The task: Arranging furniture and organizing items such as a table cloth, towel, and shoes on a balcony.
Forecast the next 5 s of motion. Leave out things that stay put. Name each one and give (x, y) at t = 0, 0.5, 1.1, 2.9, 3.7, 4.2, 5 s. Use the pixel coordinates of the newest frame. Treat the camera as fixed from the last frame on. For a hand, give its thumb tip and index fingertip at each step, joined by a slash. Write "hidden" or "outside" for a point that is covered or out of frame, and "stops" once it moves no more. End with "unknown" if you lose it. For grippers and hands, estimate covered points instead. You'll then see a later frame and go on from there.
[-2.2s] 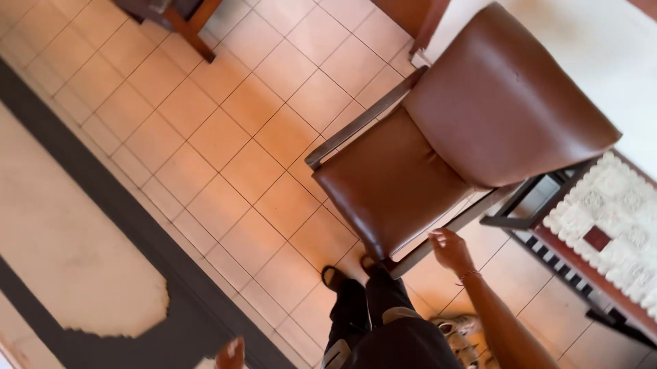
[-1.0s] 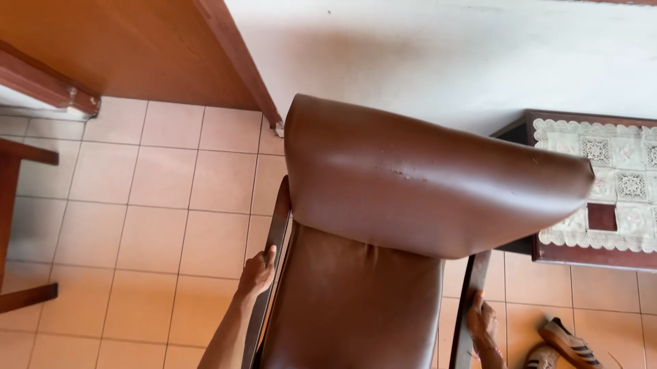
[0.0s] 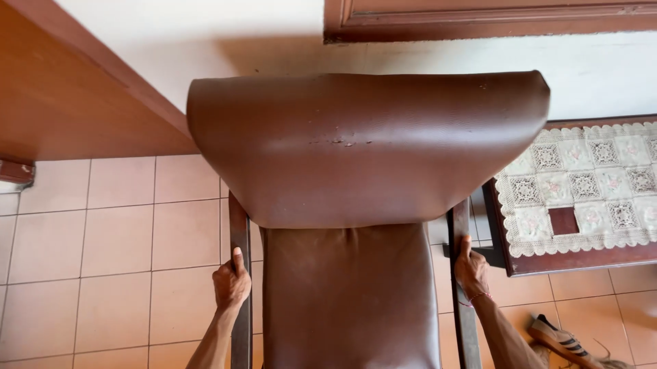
brown leather armchair: (349, 225) (352, 197) (355, 187) (440, 309) hidden hidden hidden
left hand: (237, 252)/(240, 279) (241, 229)/(245, 258) (244, 224)/(250, 252) outside outside unknown
right hand: (466, 238)/(461, 269) (457, 214)/(452, 243) (453, 206)/(450, 237) outside unknown

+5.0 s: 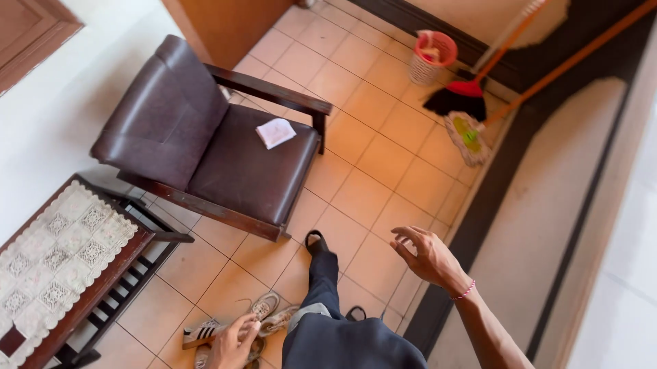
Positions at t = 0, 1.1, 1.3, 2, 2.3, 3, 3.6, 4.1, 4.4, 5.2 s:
dark maroon leather armchair: (216, 138) (214, 148) (215, 149) (217, 149) (215, 146) (198, 129) (198, 129) (203, 132) (203, 132) (199, 136)
small folded white towel: (275, 132) (275, 132) (275, 132) (275, 132) (275, 132) (275, 132) (275, 132) (275, 132) (275, 132) (259, 133)
left hand: (257, 321)/(253, 314) (251, 200)/(251, 203) (219, 213)/(216, 222) (162, 199)/(184, 206) (154, 195)/(174, 202) (119, 163)/(139, 174) (116, 160)/(135, 172) (120, 164)/(138, 176) (127, 167)/(143, 177) (256, 200)/(244, 194)
right hand: (392, 243)/(395, 233) (257, 99)/(254, 95) (253, 75)/(254, 67) (235, 74)/(252, 82) (237, 72)/(256, 80) (226, 63)/(243, 73) (222, 61)/(238, 72) (222, 62)/(238, 72) (233, 66)/(247, 77) (249, 133)/(235, 121)

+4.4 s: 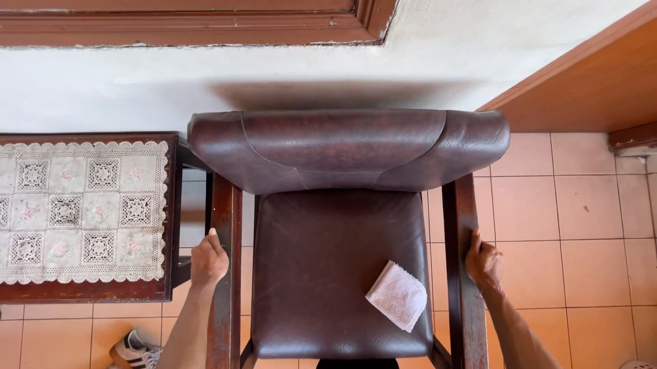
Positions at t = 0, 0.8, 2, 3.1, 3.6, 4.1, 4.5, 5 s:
small folded white towel: (397, 295) (398, 288) outside (54, 258) (51, 251) stops
left hand: (213, 227)/(220, 245) outside outside outside unknown
right hand: (475, 228)/(472, 254) (386, 324)/(390, 289) outside outside outside outside outside outside

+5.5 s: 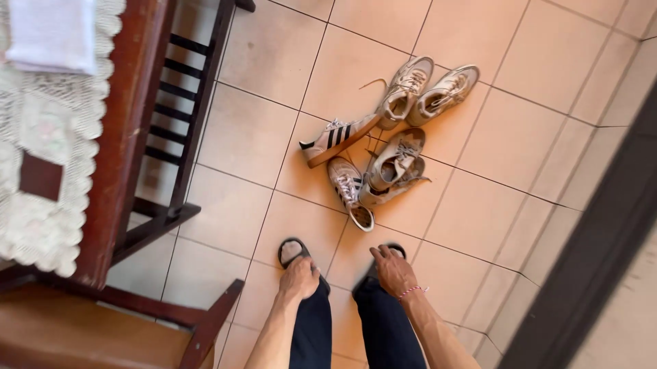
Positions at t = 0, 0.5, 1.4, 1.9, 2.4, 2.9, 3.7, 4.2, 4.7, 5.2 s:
white sneaker with black stripes: (337, 138) (337, 138) (287, 199) (280, 213) (238, 173) (202, 141) (250, 167) (241, 159) stops
white sneaker with black stripes: (350, 192) (350, 192) (321, 192) (311, 211) (233, 202) (217, 166) (235, 194) stops
left hand: (317, 268)/(312, 264) (308, 162)/(305, 142) (294, 241)/(298, 233) (280, 251)/(280, 236) (244, 274)/(239, 262) (242, 278)/(238, 268) (246, 277)/(243, 269) (235, 251)/(234, 244) (291, 255)/(290, 251) (269, 251)/(270, 248)
right hand: (380, 266)/(374, 251) (374, 238)/(367, 227) (315, 240)/(304, 216) (290, 246)/(291, 233) (230, 184)/(235, 183) (173, 160)/(178, 153) (224, 174)/(234, 172) (286, 186)/(289, 180) (295, 215)/(300, 215) (236, 192)/(227, 184)

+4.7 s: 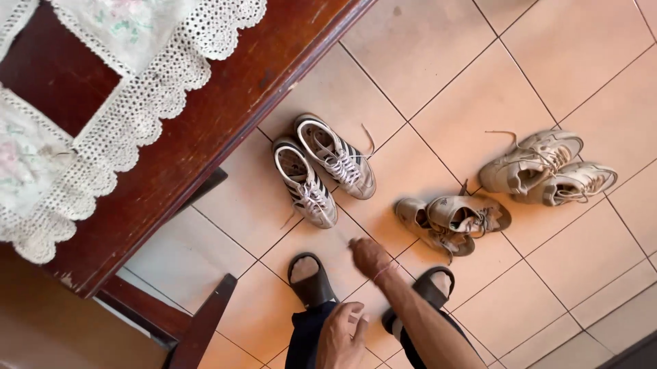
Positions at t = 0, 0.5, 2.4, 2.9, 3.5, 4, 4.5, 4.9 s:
white sneaker with black stripes: (336, 156) (337, 158) (311, 136) (325, 146) stops
white sneaker with black stripes: (304, 184) (305, 188) (269, 173) (280, 172) stops
worn gray sneaker: (468, 214) (468, 214) (468, 214) (468, 214) (466, 207) (460, 207) (443, 181) (408, 104)
worn gray sneaker: (431, 229) (431, 229) (431, 229) (431, 229) (431, 229) (438, 232) (401, 198) (367, 130)
left hand: (366, 322)/(362, 312) (352, 314)/(347, 305) unknown
right hand: (354, 246)/(357, 248) (316, 198)/(307, 183) (272, 125)/(258, 123) (434, 252)/(438, 244) (463, 202)/(460, 195) (427, 220)/(444, 202) (429, 169)/(428, 172) (384, 96)/(383, 95)

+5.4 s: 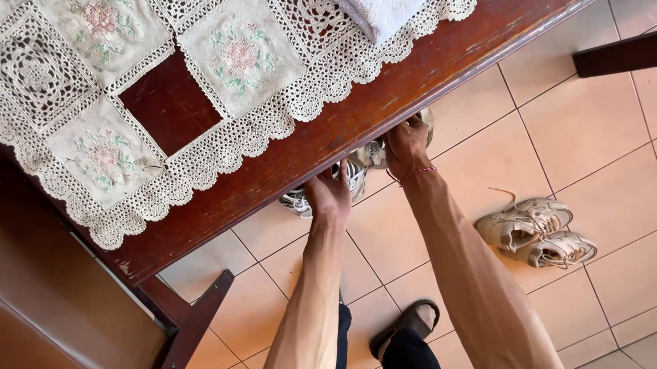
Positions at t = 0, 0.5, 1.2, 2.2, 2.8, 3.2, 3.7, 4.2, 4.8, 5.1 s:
white sneaker with black stripes: (351, 182) (351, 182) (351, 182) (312, 199) (302, 189) (298, 190) (302, 199) stops
white sneaker with black stripes: (300, 201) (297, 204) (291, 197) (288, 189) hidden hidden hidden hidden hidden hidden
worn gray sneaker: (416, 128) (400, 130) (396, 126) (381, 132) stops
worn gray sneaker: (372, 153) (355, 160) hidden (350, 149) stops
left hand: (304, 159)/(312, 147) (293, 160)/(302, 142) (296, 158)/(305, 143) (286, 183)/(278, 174) (242, 182)/(260, 167) (247, 184)/(259, 171) (247, 183)/(258, 173) stops
right hand: (389, 107)/(389, 105) (364, 111)/(364, 105) (364, 107)/(358, 101) (309, 166)/(305, 148) (296, 165)/(294, 160) (291, 169)/(289, 168) (289, 170)/(290, 160) (296, 171)/(297, 159) (289, 171)/(293, 160) (288, 173)/(292, 159)

